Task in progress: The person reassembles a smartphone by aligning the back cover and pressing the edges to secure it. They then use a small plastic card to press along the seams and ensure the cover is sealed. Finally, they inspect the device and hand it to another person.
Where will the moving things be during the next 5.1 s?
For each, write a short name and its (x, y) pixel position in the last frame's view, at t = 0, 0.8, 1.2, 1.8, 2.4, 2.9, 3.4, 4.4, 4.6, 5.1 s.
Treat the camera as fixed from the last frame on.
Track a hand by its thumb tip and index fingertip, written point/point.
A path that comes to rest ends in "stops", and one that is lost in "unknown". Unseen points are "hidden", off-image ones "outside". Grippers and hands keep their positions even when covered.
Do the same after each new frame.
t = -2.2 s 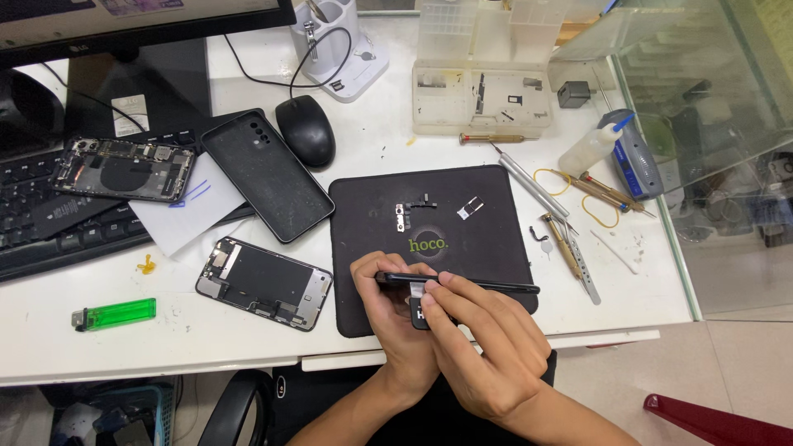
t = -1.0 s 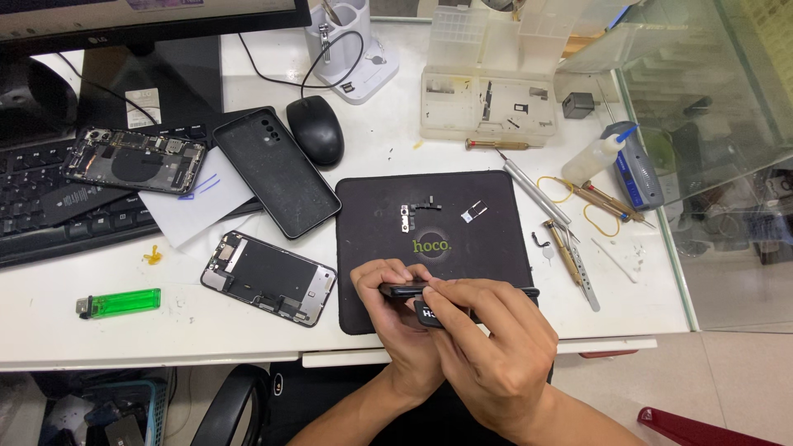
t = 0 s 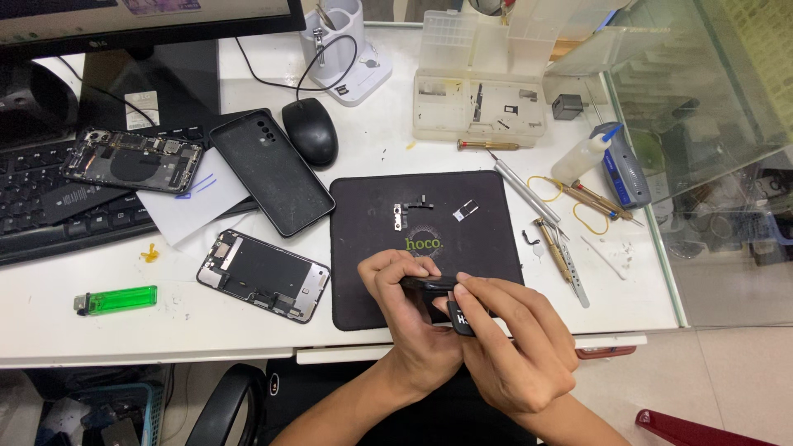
black smartphone: (436, 285) (447, 267) (435, 290) (443, 359) (429, 418) (431, 445) outside outside outside (392, 428)
small black pry card with silver tip: (461, 317) (470, 362) (523, 260) (506, 267) stops
left hand: (457, 283)/(419, 259) (462, 268)/(404, 243) (464, 295)/(410, 256) (469, 393)/(446, 319) outside/(426, 387) outside/(427, 412) outside/(429, 408) outside/(414, 414) outside/(415, 416) outside/(384, 392)
right hand: (462, 302)/(463, 280) (468, 334)/(477, 324) (509, 265)/(525, 234) (478, 382)/(468, 315) (446, 435)/(432, 383) outside/(433, 418) outside (431, 436)/(420, 423) (431, 432)/(415, 426) (422, 427)/(405, 424)

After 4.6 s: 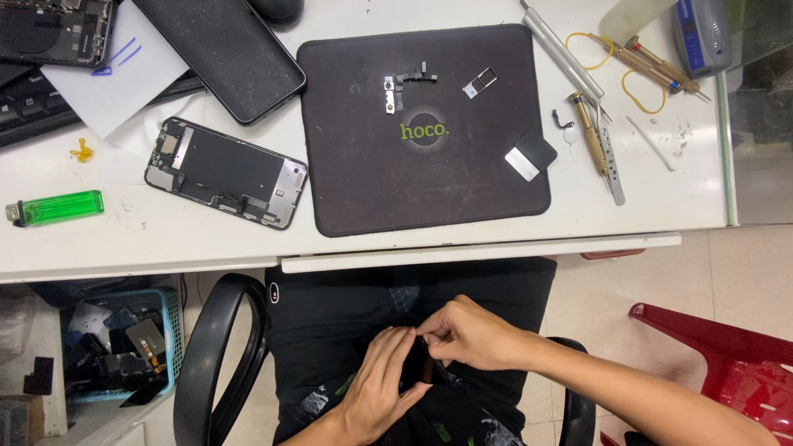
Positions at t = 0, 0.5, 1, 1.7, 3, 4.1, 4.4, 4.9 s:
black smartphone: (420, 363) (387, 343) (439, 332) (425, 158) (431, 158) (437, 170) (435, 167) (421, 174)
left hand: (429, 384)/(412, 331) (410, 364)/(379, 308) (465, 344)/(418, 298) (497, 175)/(402, 77) (487, 171)/(426, 113) (482, 170)/(459, 157) (493, 163)/(451, 144) (475, 161)/(373, 135)
right hand: (428, 346)/(411, 340) (419, 342)/(400, 339) (498, 361)/(462, 297) (471, 149)/(444, 113) (497, 170)/(427, 94) (493, 172)/(438, 115) (484, 180)/(426, 115) (551, 171)/(550, 87)

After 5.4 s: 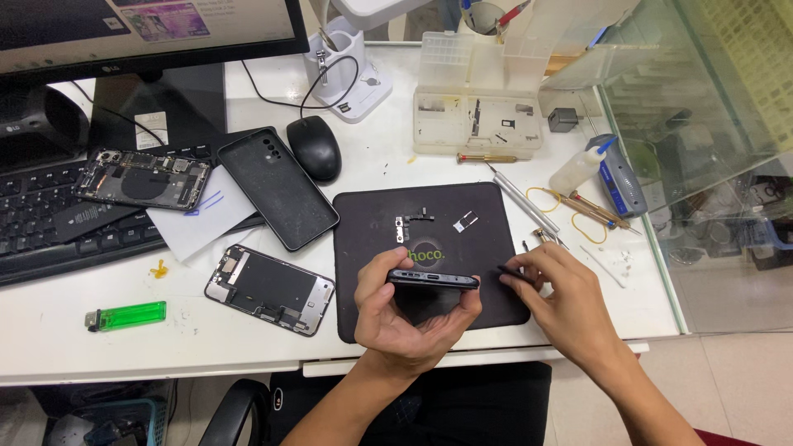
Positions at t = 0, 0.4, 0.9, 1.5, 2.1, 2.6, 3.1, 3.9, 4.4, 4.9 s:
small black pry card with silver tip: (514, 274) (520, 282) (458, 329) (452, 330) (443, 327) (460, 317) (548, 281) hidden hidden (493, 273)
left hand: (474, 284)/(394, 288) (475, 285)/(391, 276) (470, 302)/(391, 297) (468, 304)/(393, 302) (465, 301)/(395, 308) (483, 303)/(401, 302) (469, 290)/(385, 266) (451, 311)/(398, 238) (456, 316)/(406, 243) (474, 339)/(464, 329)
right hand: (507, 282)/(516, 261) (530, 293)/(526, 271) (481, 330)/(468, 311) (482, 322)/(465, 311) (470, 323)/(463, 303) (475, 307)/(465, 289) (521, 291)/(550, 254) (465, 315)/(444, 256) (463, 310)/(433, 236) (483, 344)/(453, 300)

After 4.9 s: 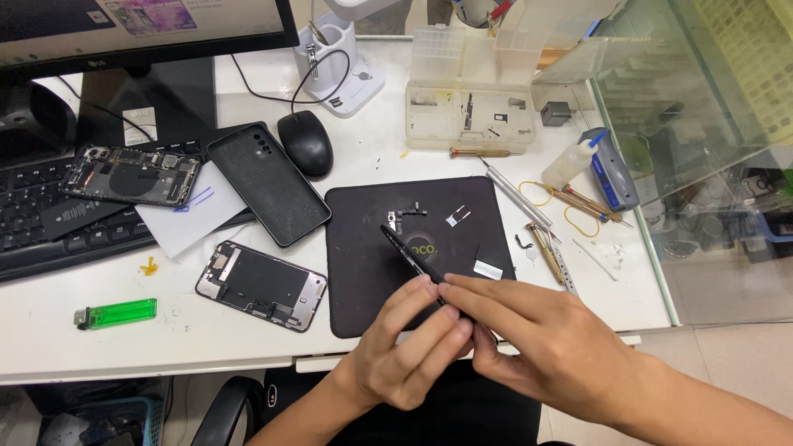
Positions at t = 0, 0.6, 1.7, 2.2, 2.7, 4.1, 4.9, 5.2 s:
black smartphone: (421, 270) (436, 313) (410, 275) (408, 283) (407, 287) (433, 240) stops
left hand: (469, 330)/(459, 319) (475, 389)/(491, 399) (428, 313)/(406, 236) (422, 313)/(403, 234) (371, 262)/(414, 263) (437, 257)/(423, 197) (428, 249)/(418, 192) (431, 253)/(414, 192)
right hand: (478, 334)/(448, 290) (465, 351)/(441, 299) (443, 338)/(404, 248) (438, 343)/(403, 249) (466, 361)/(423, 242) (439, 291)/(439, 202) (441, 314)/(436, 211) (441, 314)/(436, 221)

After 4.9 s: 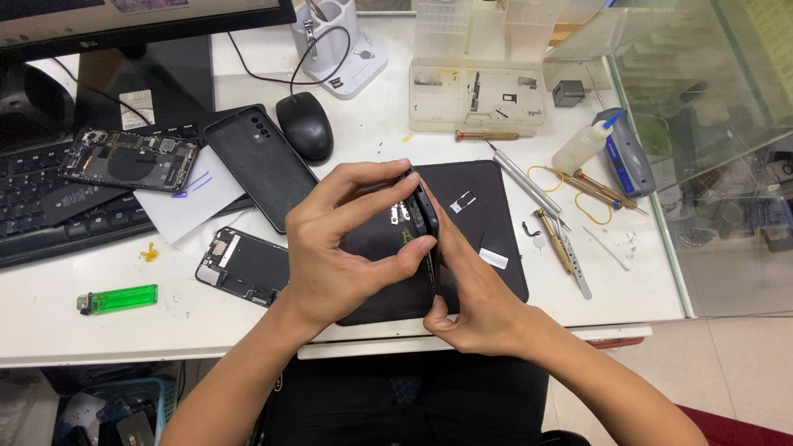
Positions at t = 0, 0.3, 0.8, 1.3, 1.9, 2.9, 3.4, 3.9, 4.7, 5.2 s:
black smartphone: (425, 229) (425, 230) (437, 246) (447, 309) (441, 274) (443, 254) (443, 257) (442, 256) (440, 251) (435, 248)
left hand: (425, 240)/(414, 180) (428, 244)/(409, 179) (455, 274)/(437, 208) (466, 395)/(503, 414) (433, 366)/(386, 244) (450, 308)/(427, 212) (451, 305)/(424, 218) (453, 302)/(419, 216) (459, 305)/(417, 224) (453, 308)/(415, 220)
right hand: (440, 305)/(435, 200) (440, 305)/(435, 210) (448, 290)/(472, 208) (485, 355)/(440, 308) (451, 349)/(430, 253) (472, 291)/(476, 223) (479, 277)/(485, 229) (487, 288)/(476, 228) (480, 261)/(470, 215) (466, 258)/(457, 212)

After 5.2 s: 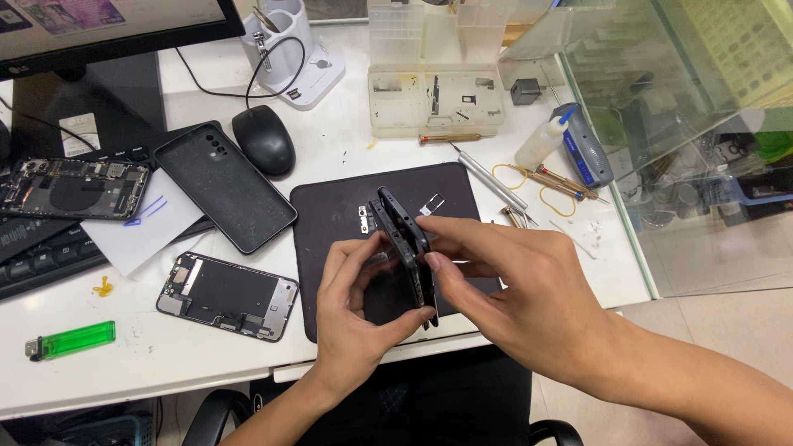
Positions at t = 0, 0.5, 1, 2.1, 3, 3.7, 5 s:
black smartphone: (408, 254) (394, 288) (397, 339) (407, 284) (420, 288) stops
left hand: (432, 312)/(387, 227) (353, 294)/(414, 270) (374, 285)/(440, 318) (366, 318)/(354, 262) (402, 340)/(380, 273) (399, 336)/(374, 270) (400, 334)/(369, 265)
right hand: (438, 263)/(425, 217) (458, 260)/(373, 218) (451, 321)/(393, 277) (436, 297)/(411, 251) (434, 246)/(420, 217) (469, 259)/(467, 238) (493, 249)/(493, 215)

